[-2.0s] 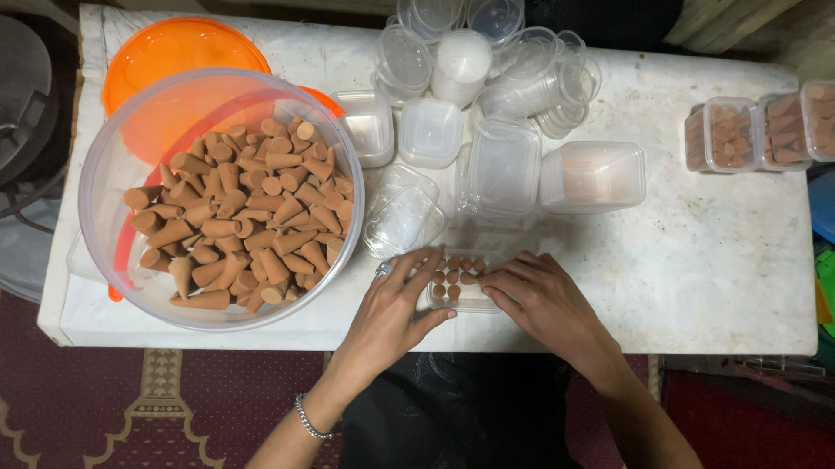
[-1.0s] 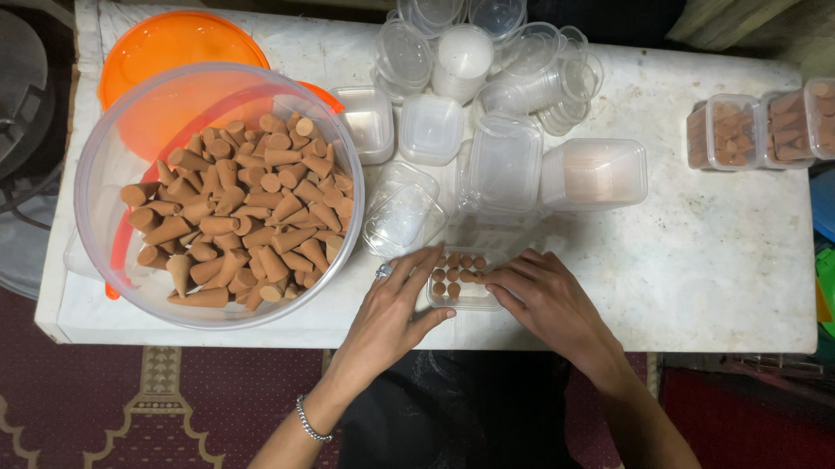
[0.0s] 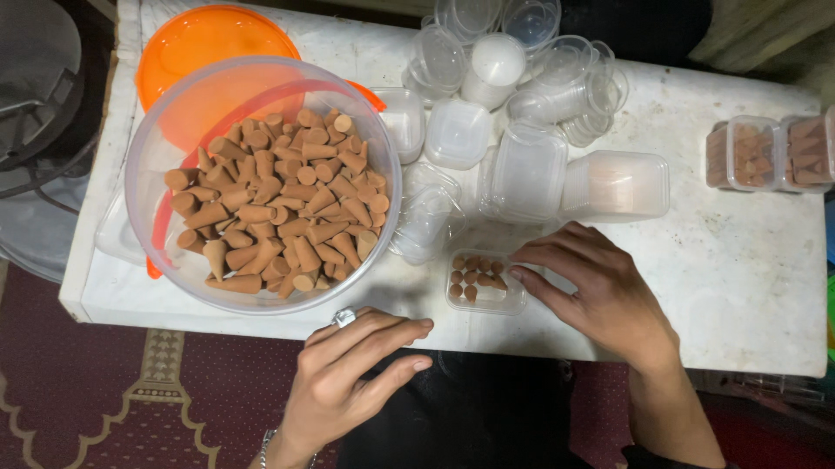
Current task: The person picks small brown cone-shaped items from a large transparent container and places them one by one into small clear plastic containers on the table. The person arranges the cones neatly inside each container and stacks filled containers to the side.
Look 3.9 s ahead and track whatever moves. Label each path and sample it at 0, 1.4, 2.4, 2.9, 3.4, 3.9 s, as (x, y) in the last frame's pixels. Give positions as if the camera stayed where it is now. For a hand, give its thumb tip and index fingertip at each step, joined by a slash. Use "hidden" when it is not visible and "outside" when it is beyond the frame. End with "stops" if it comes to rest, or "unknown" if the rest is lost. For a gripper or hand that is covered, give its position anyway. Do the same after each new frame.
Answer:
brown cone: hidden hidden hidden (301, 167) (326, 164) (351, 166)
left hand: (430, 359)/(423, 331) (240, 209)/(250, 186) (257, 198)/(274, 195) (285, 188)/(284, 194) (275, 190)/(255, 189) (309, 201)/(294, 178)
right hand: (513, 271)/(516, 263) (334, 188)/(334, 191) (351, 177)/(360, 193) (304, 179)/(281, 167) (343, 180)/(332, 153) (366, 184)/(362, 157)

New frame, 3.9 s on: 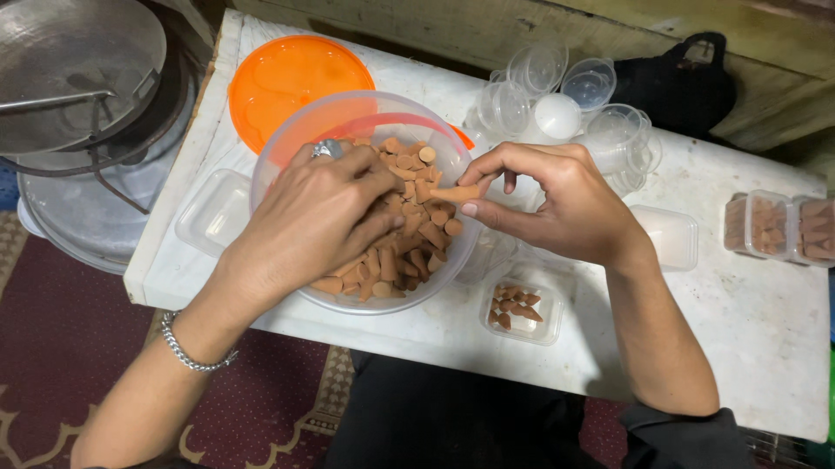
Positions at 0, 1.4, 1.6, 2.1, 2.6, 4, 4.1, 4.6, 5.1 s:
brown cone: (455, 193) (558, 297) (564, 316) (551, 340) (537, 331) stops
brown cone: hidden (520, 311) (556, 343) (522, 327) hidden (512, 327) stops
left hand: (402, 217)/(389, 195) (543, 334)/(539, 316) (569, 352)/(576, 342) (537, 337)/(545, 326) (529, 330)/(522, 333) (528, 347)/(527, 329) (533, 350)/(531, 325) (518, 341)/(522, 278) (526, 352)/(522, 296)
right hand: (466, 209)/(465, 186) (585, 306)/(570, 279) (593, 328)/(594, 310) (566, 343)/(565, 335) (550, 335)/(546, 336) (559, 334)/(550, 316) (559, 333)/(555, 318) (563, 330)/(563, 288) (575, 323)/(572, 284)

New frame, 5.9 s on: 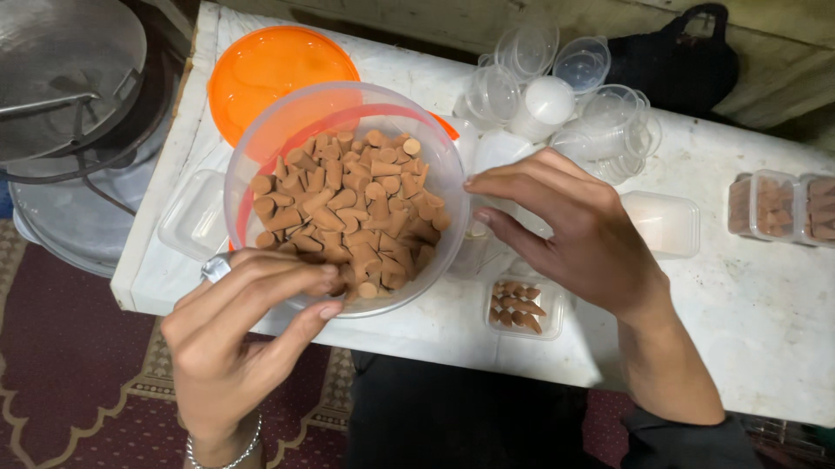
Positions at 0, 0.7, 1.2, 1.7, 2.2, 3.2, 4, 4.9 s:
light tan cone: hidden hidden hidden hidden hidden (429, 192) (445, 195) (459, 138)
left hand: (343, 297)/(330, 273) (307, 190)/(304, 193) (311, 203)/(294, 230) (305, 186)/(301, 192) (307, 166)/(316, 189) (371, 120)/(347, 143) (381, 126)/(363, 135) (380, 156)/(371, 154)
right hand: (475, 216)/(471, 191) (423, 161)/(387, 141) (419, 152)/(401, 156) (420, 161)/(403, 157) (434, 157)/(415, 156) (440, 204)/(432, 182) (453, 210)/(445, 186) (475, 151)/(460, 138)

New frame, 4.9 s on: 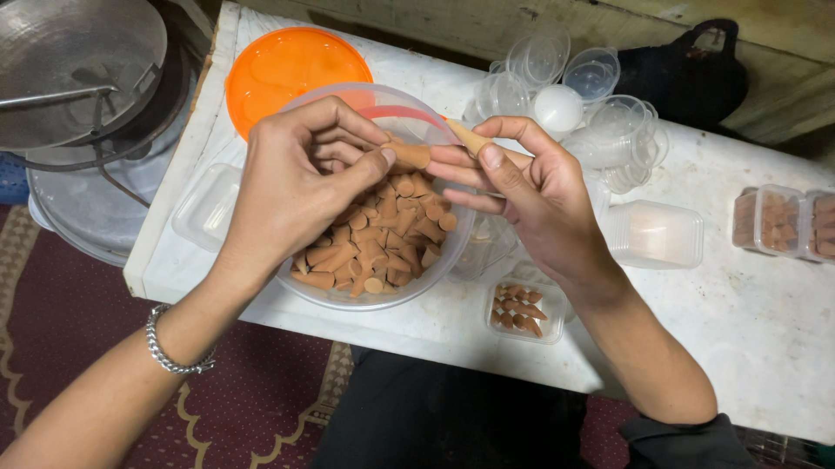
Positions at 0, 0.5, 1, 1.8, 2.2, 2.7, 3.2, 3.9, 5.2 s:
light tan cone: (470, 138) (466, 164) (559, 219) (534, 293) (528, 292) (528, 293) (529, 294) (522, 292) (522, 292)
brown cone: (408, 155) (414, 185) (455, 225) (518, 292) (512, 291) (512, 290) (514, 291) (507, 289) (507, 289)
left hand: (393, 153)/(384, 151) (411, 205)/(431, 152) (466, 248)/(463, 212) (517, 299)/(524, 292) (510, 296)/(514, 293) (510, 296)/(507, 297) (514, 304)/(513, 292) (510, 321)/(512, 299) (311, 181)/(306, 168)
right hand: (485, 151)/(471, 139) (476, 176)/(463, 157) (573, 239)/(584, 201) (541, 304)/(540, 298) (529, 305)/(527, 299) (531, 300)/(529, 301) (546, 301)/(533, 297) (563, 300)/(544, 285) (428, 173)/(400, 143)

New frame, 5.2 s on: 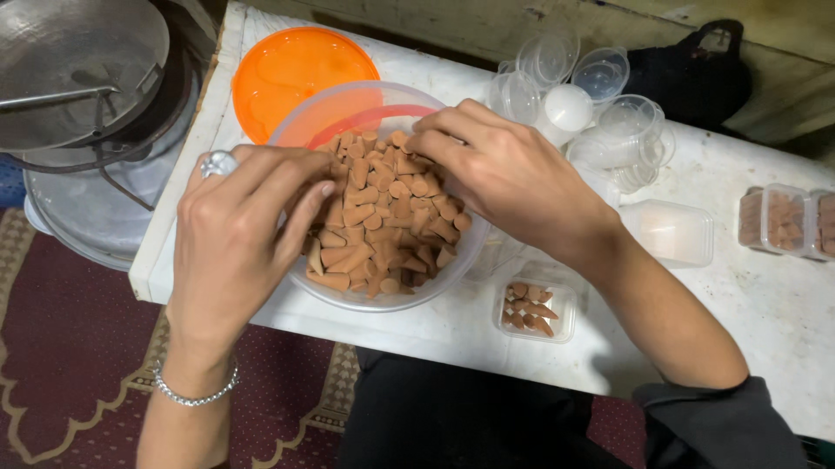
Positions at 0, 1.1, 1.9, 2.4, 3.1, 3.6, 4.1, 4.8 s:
brown cone: hidden hidden (447, 177) (466, 180) (470, 185) (500, 209) (583, 276) (540, 307)
brown cone: hidden hidden hidden hidden hidden (416, 199) (561, 322) (525, 306)
left hand: (331, 181)/(326, 167) (364, 177)/(346, 173) (393, 195)/(364, 180) (404, 201)/(410, 177) (405, 212)/(394, 178) (442, 216)/(422, 195) (584, 338)/(555, 320) (534, 314)/(521, 307)
right hand: (445, 173)/(417, 143) (415, 151)/(412, 148) (460, 174)/(440, 167) (475, 179)/(459, 171) (480, 186)/(467, 177) (508, 205)/(508, 194) (590, 278)/(596, 269) (547, 319)/(547, 315)

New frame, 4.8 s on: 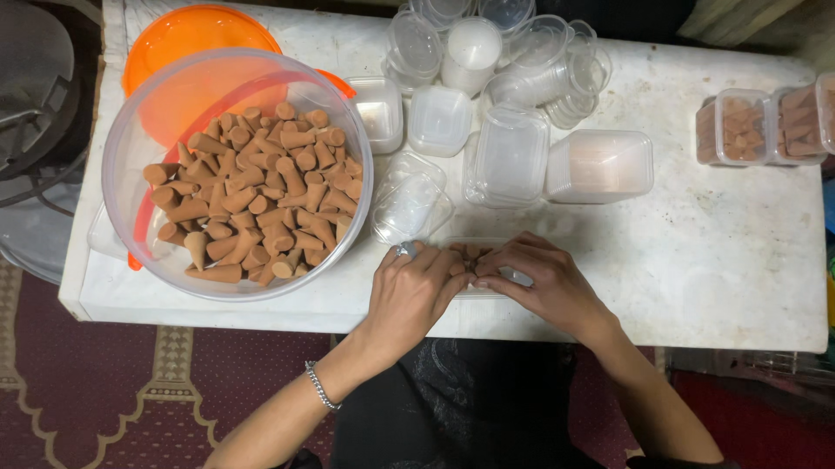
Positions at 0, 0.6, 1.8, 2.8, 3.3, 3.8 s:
left hand: (468, 274)/(456, 269) (471, 273)/(456, 255) (380, 356)/(361, 353) (176, 269)/(175, 277) (180, 235)/(164, 227) (218, 237)/(175, 229)
right hand: (480, 277)/(478, 273) (475, 278)/(473, 272) (511, 254)/(506, 244) (300, 214)/(276, 200) (294, 214)/(310, 213) (278, 179)/(293, 179)

